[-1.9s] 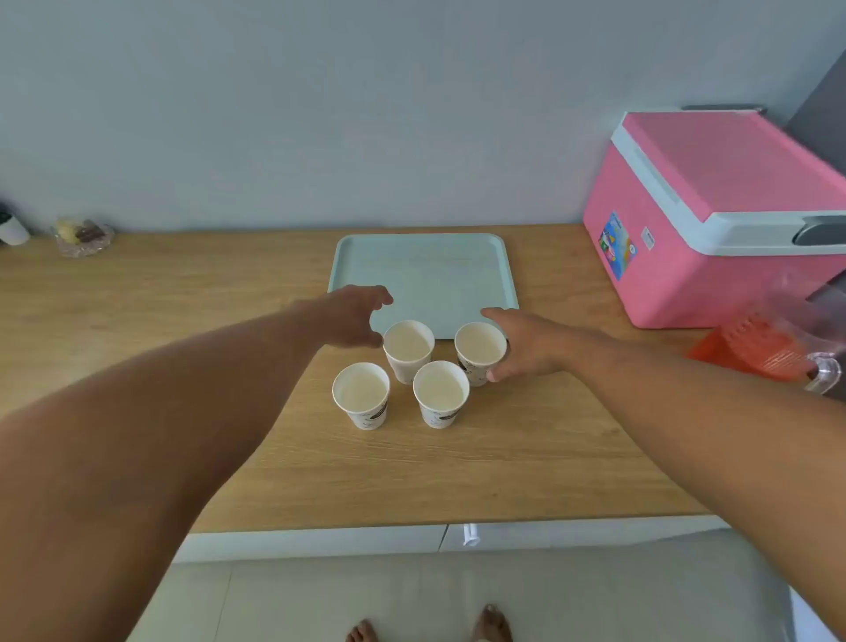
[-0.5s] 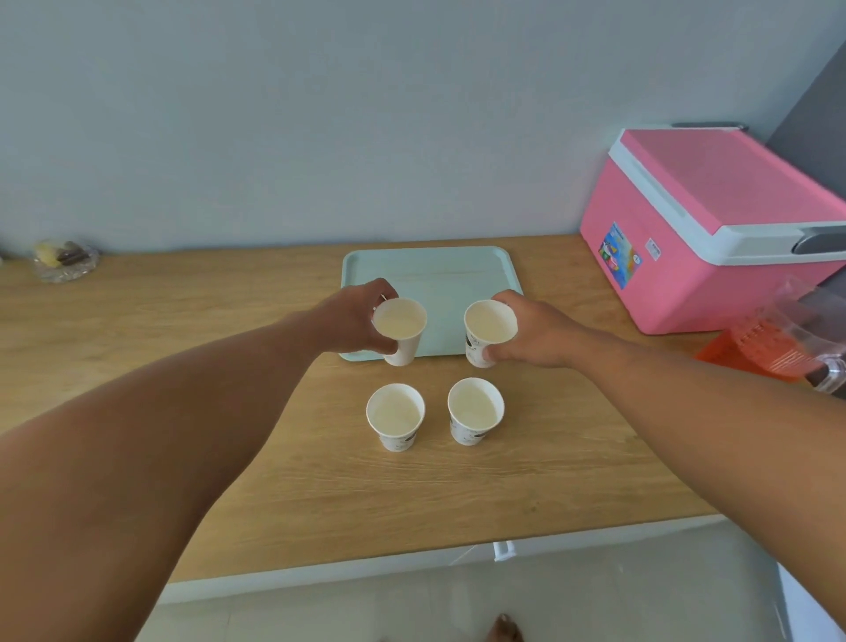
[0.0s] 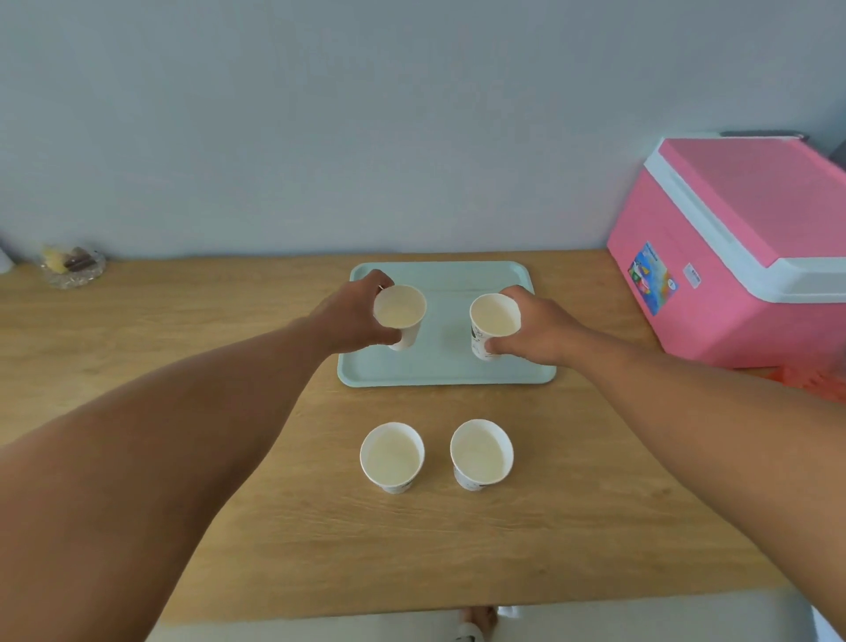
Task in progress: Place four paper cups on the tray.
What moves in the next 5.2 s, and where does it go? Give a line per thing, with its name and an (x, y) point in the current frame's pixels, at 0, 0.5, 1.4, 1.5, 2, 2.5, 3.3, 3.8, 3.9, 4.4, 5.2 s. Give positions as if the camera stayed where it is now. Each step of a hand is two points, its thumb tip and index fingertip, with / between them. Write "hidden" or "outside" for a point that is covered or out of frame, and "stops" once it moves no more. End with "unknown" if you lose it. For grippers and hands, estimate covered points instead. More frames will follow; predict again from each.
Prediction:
white paper cup: (400, 315) (419, 276) (413, 271) stops
white paper cup: (493, 324) (482, 279) (466, 273) stops
white paper cup: (393, 458) (393, 458) (393, 458) (393, 458) (393, 458) (393, 458) (393, 458) (401, 458) (403, 454) (412, 412) (402, 323)
white paper cup: (480, 454) (480, 454) (480, 454) (480, 454) (480, 454) (480, 454) (480, 454) (474, 452) (475, 449) (496, 398) (469, 321)
left hand: (399, 339)/(392, 290) (421, 294)/(407, 258) (416, 284)/(398, 255) (417, 286)/(397, 252) (390, 314)/(361, 275) (371, 354)/(361, 315) (363, 501)/(370, 430) (409, 499)/(400, 432) (414, 496)/(404, 429) (425, 450)/(410, 399) (414, 353)/(402, 315)
right hand: (485, 347)/(495, 303) (476, 296)/(482, 261) (458, 287)/(473, 243) (459, 286)/(480, 235) (485, 318)/(514, 281) (494, 356)/(506, 328) (513, 482)/(497, 429) (467, 496)/(471, 438) (468, 492)/(472, 433) (486, 437)/(489, 384) (454, 348)/(468, 313)

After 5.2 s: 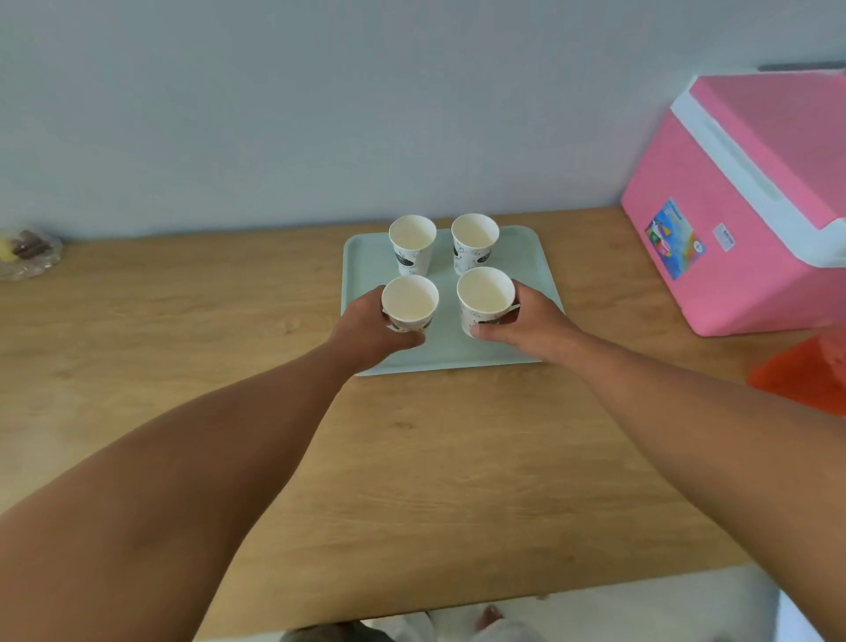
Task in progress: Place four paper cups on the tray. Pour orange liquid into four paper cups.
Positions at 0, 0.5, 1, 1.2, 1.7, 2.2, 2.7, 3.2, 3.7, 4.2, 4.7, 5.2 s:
clear plastic measuring pitcher: (809, 371) (809, 371) (809, 371) (809, 371) (809, 371) (809, 371) (809, 371) (809, 371) (809, 371) (816, 357) (814, 357) (770, 339)
left hand: (424, 338)/(407, 296) (430, 330)/(410, 292) (436, 328)/(413, 289) (434, 335)/(409, 293) (404, 345)/(374, 306) (409, 381)/(389, 357) (475, 406)/(464, 381) (586, 426)/(580, 397) (704, 427)/(697, 397) (696, 420)/(691, 396) (646, 400)/(636, 383) (575, 374)/(572, 360)
right hand: (469, 331)/(481, 289) (468, 320)/(473, 282) (468, 324)/(470, 282) (471, 330)/(472, 285) (491, 340)/(501, 291) (513, 358)/(518, 306) (578, 400)/(597, 350) (709, 465)/(736, 428) outside outside outside outside

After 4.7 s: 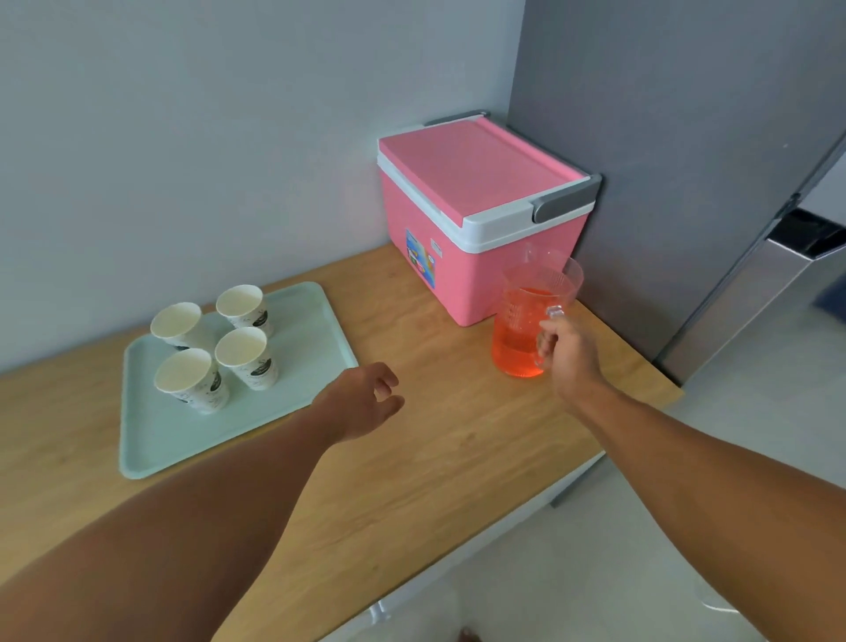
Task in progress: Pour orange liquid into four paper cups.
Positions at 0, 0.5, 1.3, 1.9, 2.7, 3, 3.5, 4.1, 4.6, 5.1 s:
white paper cup: (192, 380) (192, 380) (192, 380) (192, 380) (191, 379) (189, 379) (168, 375) (173, 360) (159, 358) (159, 365)
clear plastic measuring pitcher: (533, 315) (497, 313) (362, 268) (339, 274) (376, 311) (363, 315) (313, 309) (285, 311) (284, 320) (284, 320)
left hand: (401, 397)/(395, 385) (330, 398)/(327, 387) (204, 436)/(198, 430) (154, 448)/(133, 433) (195, 404)/(162, 360) (202, 394)/(176, 361) (188, 386)/(151, 363) (194, 372)/(152, 348) (183, 364)/(138, 346) (182, 372)/(142, 353)
right hand: (540, 325)/(549, 348) (502, 337)/(516, 349) (367, 256)/(371, 279) (335, 255)/(341, 276) (342, 287)/(353, 300) (340, 292)/(334, 305) (288, 272)/(293, 286) (213, 259)/(235, 273) (196, 266)/(211, 279) (171, 278)/(191, 274)

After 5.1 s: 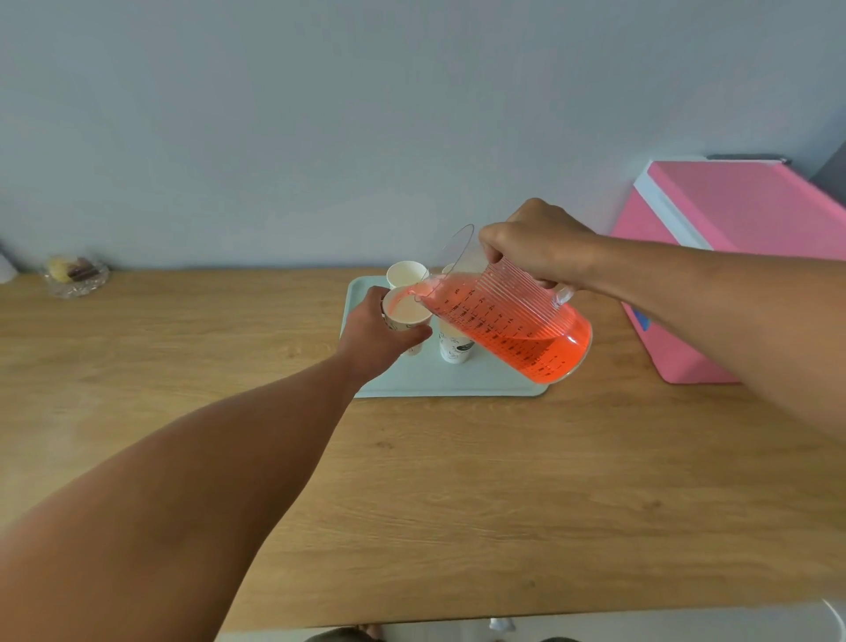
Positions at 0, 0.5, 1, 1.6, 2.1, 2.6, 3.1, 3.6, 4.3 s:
clear plastic measuring pitcher: (505, 311) (515, 307) (520, 306) (524, 297) (525, 301) (514, 316) (523, 294) (528, 298) (536, 299)
left hand: (431, 328)/(400, 298) (433, 329)/(401, 299) (433, 330)/(400, 300) (437, 331)/(405, 299) (436, 332)/(403, 303) (436, 327)/(401, 304) (433, 335)/(397, 310) (428, 339)/(389, 317) (434, 340)/(394, 318)
right hand: (489, 251)/(505, 253) (493, 249)/(509, 251) (498, 249)/(517, 247) (502, 238)/(519, 238) (508, 241)/(527, 238) (526, 262)/(545, 264) (564, 258)/(576, 281) (567, 263)/(580, 292) (577, 263)/(584, 291)

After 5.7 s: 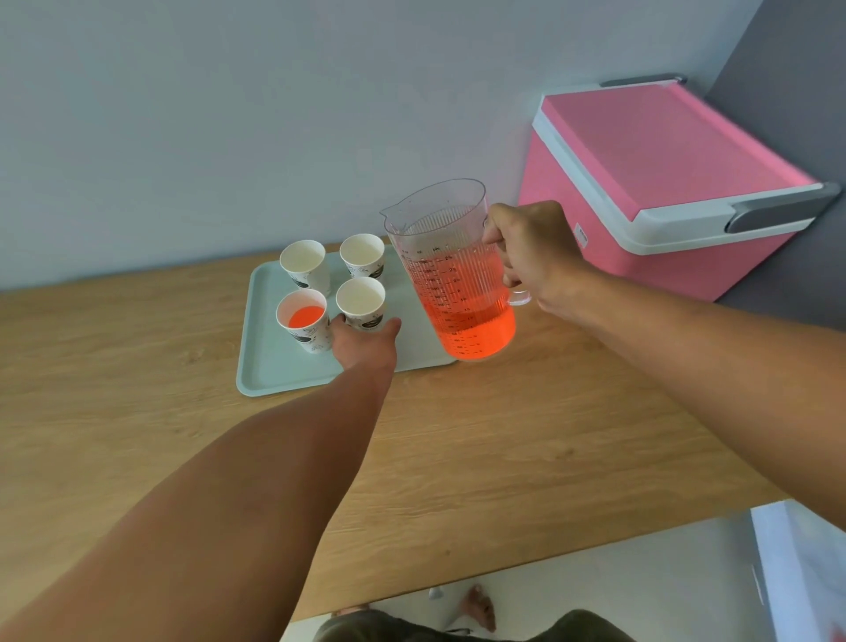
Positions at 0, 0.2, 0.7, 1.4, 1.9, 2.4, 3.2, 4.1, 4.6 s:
clear plastic measuring pitcher: (453, 271) (450, 272) (455, 289) (458, 314) (459, 313) (458, 316) (466, 310) (460, 313) (446, 304)
right hand: (488, 227)/(495, 254) (484, 228)/(496, 255) (459, 235)/(466, 251) (429, 256)/(446, 262) (424, 253)/(437, 259) (423, 257)/(438, 258) (430, 246)/(440, 246) stops

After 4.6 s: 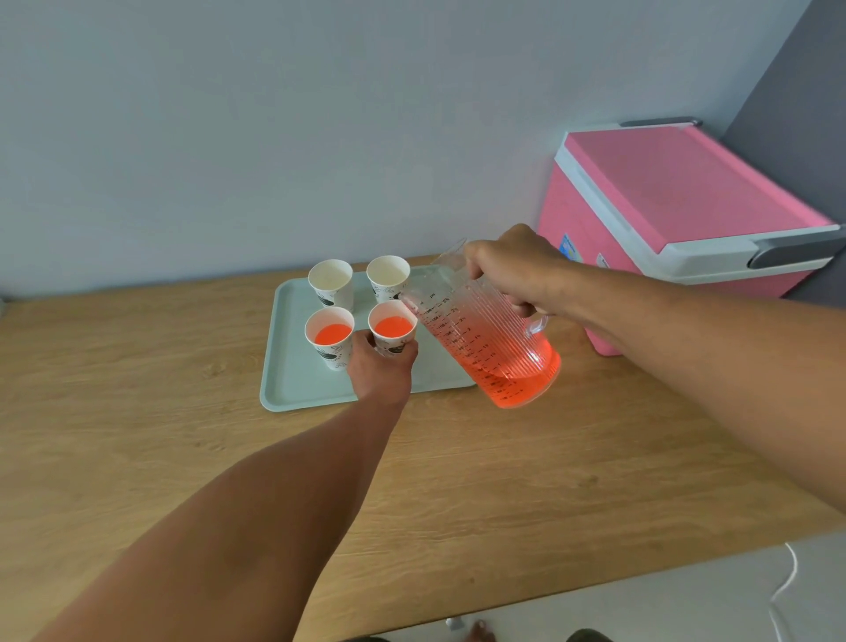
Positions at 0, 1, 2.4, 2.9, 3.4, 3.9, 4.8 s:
white paper cup: (332, 283) (332, 283) (332, 283) (332, 283) (324, 279) (280, 266) (316, 260)
clear plastic measuring pitcher: (481, 327) (456, 292) (420, 280) (406, 279) (394, 282) (394, 270) (403, 237)
left hand: (416, 341)/(384, 338) (413, 343)/(388, 342) (310, 321)/(285, 289) (332, 307)/(310, 257) (333, 297)/(317, 258) (297, 285)/(272, 244) (335, 276)/(304, 243)
right hand: (473, 271)/(481, 273) (475, 235)/(486, 251) (436, 222)/(459, 227) (427, 226)/(445, 228) (409, 228)/(428, 232) (399, 209)/(423, 205) (372, 170)/(387, 152)

